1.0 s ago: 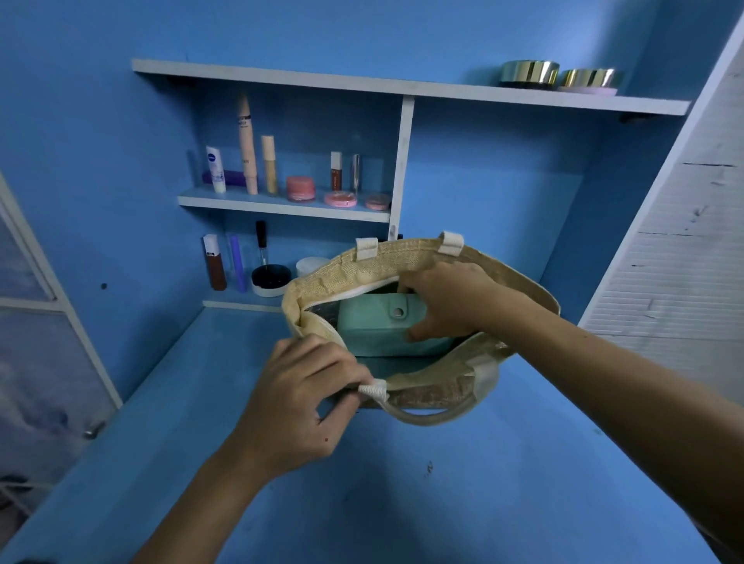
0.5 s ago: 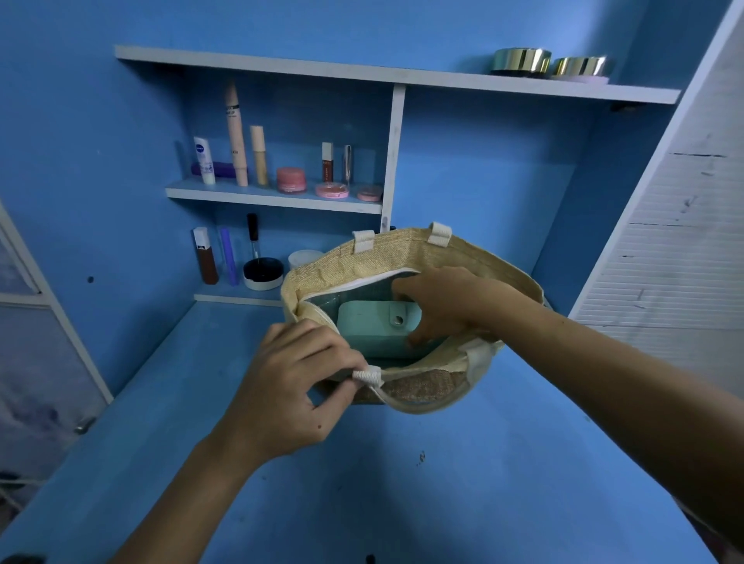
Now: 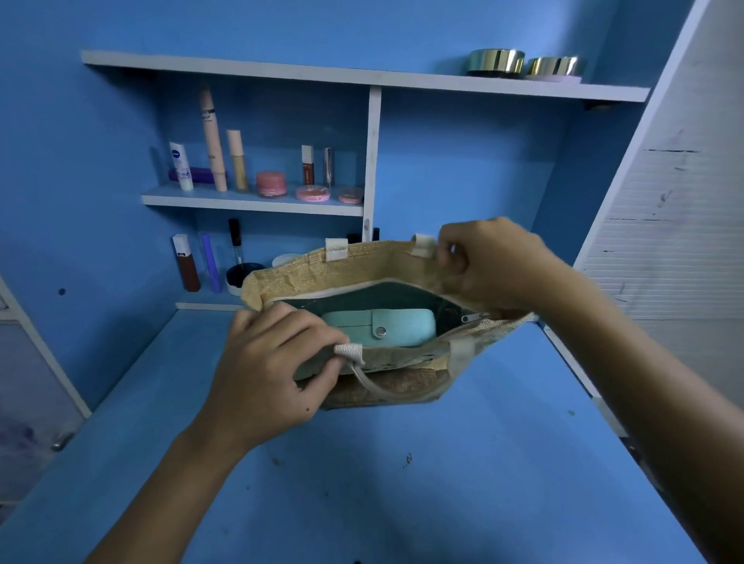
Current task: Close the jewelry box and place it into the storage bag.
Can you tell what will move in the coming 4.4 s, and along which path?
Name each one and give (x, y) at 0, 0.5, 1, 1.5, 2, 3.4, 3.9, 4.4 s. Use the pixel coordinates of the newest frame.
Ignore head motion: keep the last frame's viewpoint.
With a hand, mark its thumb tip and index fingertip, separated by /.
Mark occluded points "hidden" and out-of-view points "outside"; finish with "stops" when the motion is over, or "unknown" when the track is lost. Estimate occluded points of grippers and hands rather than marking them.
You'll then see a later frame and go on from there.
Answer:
beige tote bag with white handles: (384, 331) (380, 338) (386, 334) (384, 333) (382, 334) (445, 319) (586, 366) (603, 379)
left hand: (341, 347)/(338, 344) (418, 312)/(408, 329) (484, 313)/(453, 326) (436, 295)/(396, 306) (282, 272)/(254, 282) (349, 216)/(352, 213) (514, 221)/(488, 242) (532, 225)/(539, 247)
right hand: (443, 275)/(450, 265) (508, 294)/(508, 301) (512, 293)/(508, 301) (516, 291)/(507, 295) (522, 279)/(510, 285) (574, 280)/(576, 248) (733, 415)/outside (687, 438)/outside

